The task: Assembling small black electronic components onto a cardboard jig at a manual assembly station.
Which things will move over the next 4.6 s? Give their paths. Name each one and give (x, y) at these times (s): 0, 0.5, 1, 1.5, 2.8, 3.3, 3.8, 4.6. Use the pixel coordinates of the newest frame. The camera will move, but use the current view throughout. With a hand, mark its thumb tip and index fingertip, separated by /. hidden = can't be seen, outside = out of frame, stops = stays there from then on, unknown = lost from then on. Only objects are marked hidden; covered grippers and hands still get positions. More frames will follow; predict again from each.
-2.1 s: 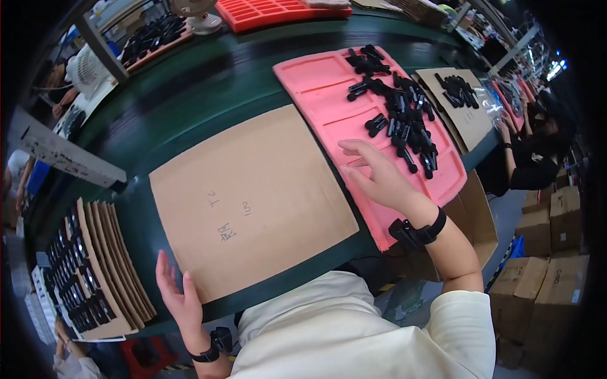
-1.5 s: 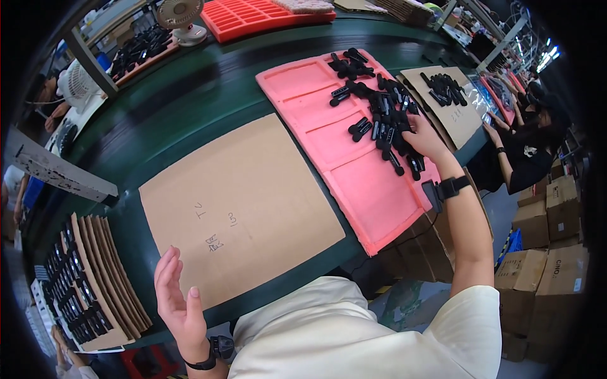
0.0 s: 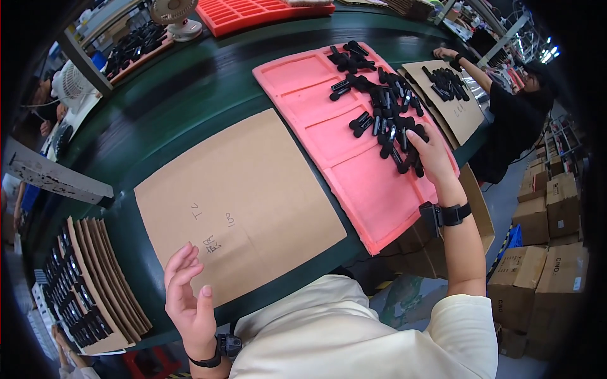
black clip-on microphone: hidden hidden hidden (344, 205) (245, 278) (244, 285) (250, 283) (137, 245)
black clip-on microphone: hidden hidden hidden (366, 204) (297, 261) (297, 267) (292, 275) (258, 253)
black clip-on microphone: hidden (397, 178) (381, 186) stops
left hand: (210, 285)/(201, 267) (213, 285)/(206, 268) (214, 285)/(209, 269) (233, 284)/(222, 264) (251, 289)/(236, 270) (251, 290)/(242, 276) (255, 286)/(244, 274) (138, 240)/(129, 226)
right hand: (408, 132)/(407, 132) (395, 138)/(394, 134) (397, 143)/(397, 138) (359, 208)/(347, 189) (272, 280)/(263, 260) (271, 283)/(259, 265) (267, 289)/(257, 272) (267, 247)/(249, 243)

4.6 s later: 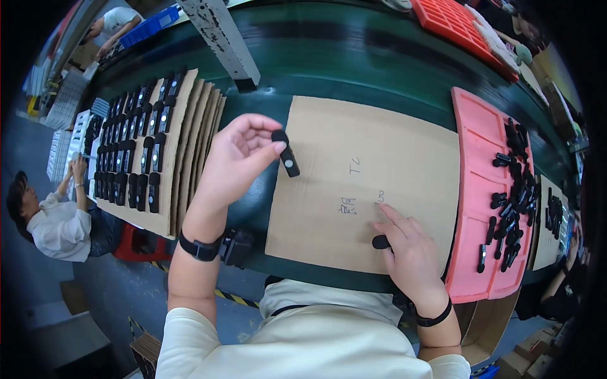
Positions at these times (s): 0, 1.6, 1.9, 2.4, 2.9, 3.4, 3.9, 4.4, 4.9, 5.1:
black clip-on microphone: (285, 153) hidden (305, 109) stops
black clip-on microphone: (381, 243) (390, 236) (381, 229) (363, 216) (356, 218) (361, 218) (355, 216) (351, 154) (330, 113) (330, 113)
black clip-on microphone: hidden hidden hidden (407, 235) (403, 239) (403, 238) (405, 208) (386, 135) (350, 90) (348, 92)
left hand: (281, 147)/(277, 126) (324, 133)/(326, 114) (353, 230)/(368, 206) (345, 224)/(348, 196) (349, 227)/(357, 204) (346, 222)/(351, 207) (340, 222)/(353, 206) (297, 140)/(293, 109) (291, 134)/(283, 118) (293, 136)/(285, 123)
right hand: (390, 243)/(382, 230) (388, 237)/(380, 224) (362, 226)/(360, 208) (369, 233)/(376, 209) (364, 231)/(371, 209) (363, 232)/(374, 209) (363, 208)/(360, 189) (353, 143)/(351, 130) (330, 100)/(337, 96) (328, 100)/(335, 97)

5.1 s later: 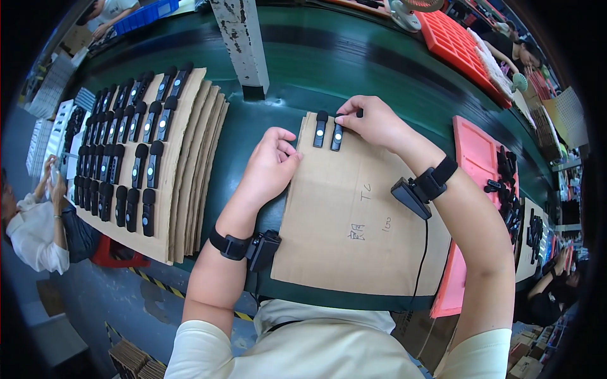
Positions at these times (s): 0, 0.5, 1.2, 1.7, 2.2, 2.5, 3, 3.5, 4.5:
black clip-on microphone: (359, 113) (362, 140) (363, 210) (364, 204) (365, 205) (361, 206) (358, 206) (356, 215) (355, 195)
left hand: (299, 154)/(291, 139) (324, 169)/(317, 145) (344, 212)/(342, 192) (346, 223)/(343, 191) (347, 218)/(348, 192) (345, 218)/(346, 195) (348, 223)/(346, 195) (344, 217)/(349, 199) (348, 216)/(352, 186)
right hand: (338, 119)/(344, 116) (318, 133)/(320, 118) (349, 161)/(320, 160) (367, 223)/(367, 201) (363, 220)/(369, 194) (364, 220)/(369, 195) (368, 221)/(368, 201) (360, 232)/(358, 201) (364, 205)/(365, 180)

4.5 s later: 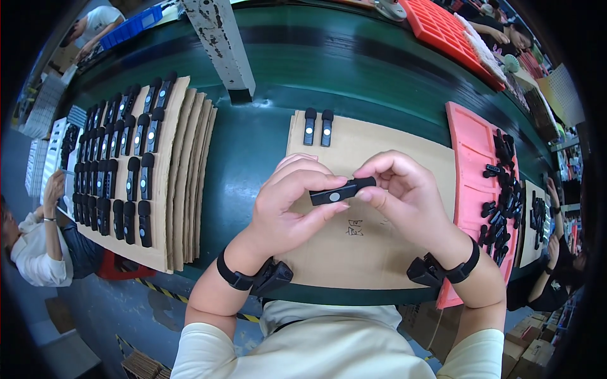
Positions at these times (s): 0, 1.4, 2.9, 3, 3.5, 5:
black clip-on microphone: (342, 191) (347, 133) (352, 132) stops
black clip-on microphone: hidden hidden (476, 179) (446, 220) (400, 270) (389, 286)
black clip-on microphone: hidden hidden hidden hidden (449, 272) (426, 289)
left hand: (342, 212)/(343, 182) (302, 146)/(288, 127) (361, 268)/(363, 254) (384, 275)/(388, 255) (378, 279)/(384, 269) (382, 290)/(391, 279)
right hand: (357, 200)/(357, 174) (346, 118)/(347, 116) (472, 192)/(475, 175) (448, 230)/(449, 210) (417, 278)/(434, 246) (395, 293)/(408, 274)

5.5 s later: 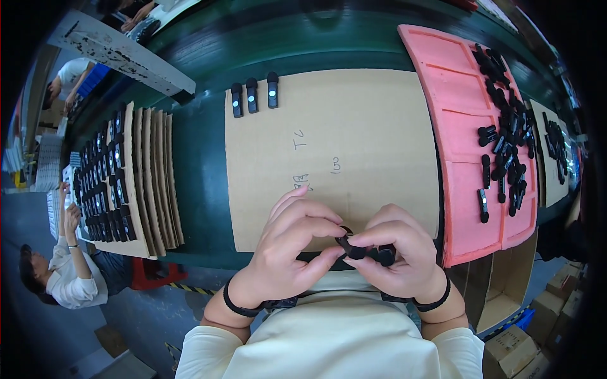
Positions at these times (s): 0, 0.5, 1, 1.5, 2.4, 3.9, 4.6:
black clip-on microphone: (350, 245) (343, 248) (335, 249) (338, 263) (331, 262) (293, 86) (293, 86)
black clip-on microphone: (384, 254) (375, 242) (389, 240) (374, 249) (357, 220) (355, 138) (343, 245)
left hand: (336, 251)/(339, 232) (331, 249)/(337, 233) (330, 254)/(335, 239) (349, 285)/(345, 246) (341, 289)/(340, 275) (239, 220)/(230, 206) (332, 259)/(327, 234)
right hand: (347, 257)/(354, 240) (343, 265)/(344, 243) (350, 254)/(352, 236) (338, 254)/(336, 242) (334, 240)/(322, 233) (337, 130)/(339, 126) (354, 253)/(357, 236)

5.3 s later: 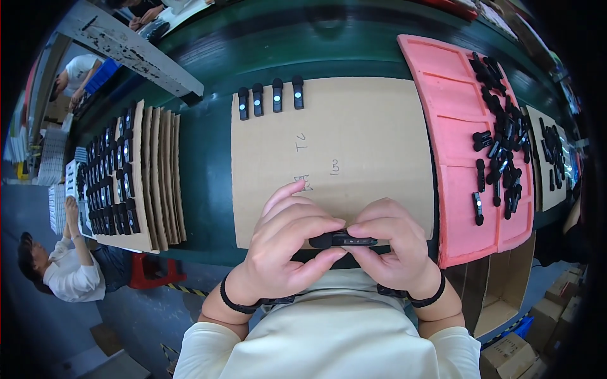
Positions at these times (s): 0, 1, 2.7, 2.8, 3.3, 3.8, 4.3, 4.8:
black clip-on microphone: (342, 240) (317, 242) (317, 90) stops
black clip-on microphone: (478, 208) (478, 208) (478, 208) (478, 208) (472, 195) (366, 233) (357, 228) (354, 233)
left hand: (335, 244)/(337, 226) (317, 247)/(320, 233) (225, 205)/(219, 183) (215, 204)/(209, 186) (256, 214)/(252, 197) (340, 250)/(342, 218) (332, 235)/(336, 220) (342, 243)/(341, 219)
right hand: (347, 243)/(355, 225) (338, 243)/(324, 209) (425, 89)/(422, 79) (487, 138)/(485, 130) (464, 206)/(470, 199) (367, 246)/(381, 221) (358, 245)/(356, 224) (356, 245)/(359, 223)

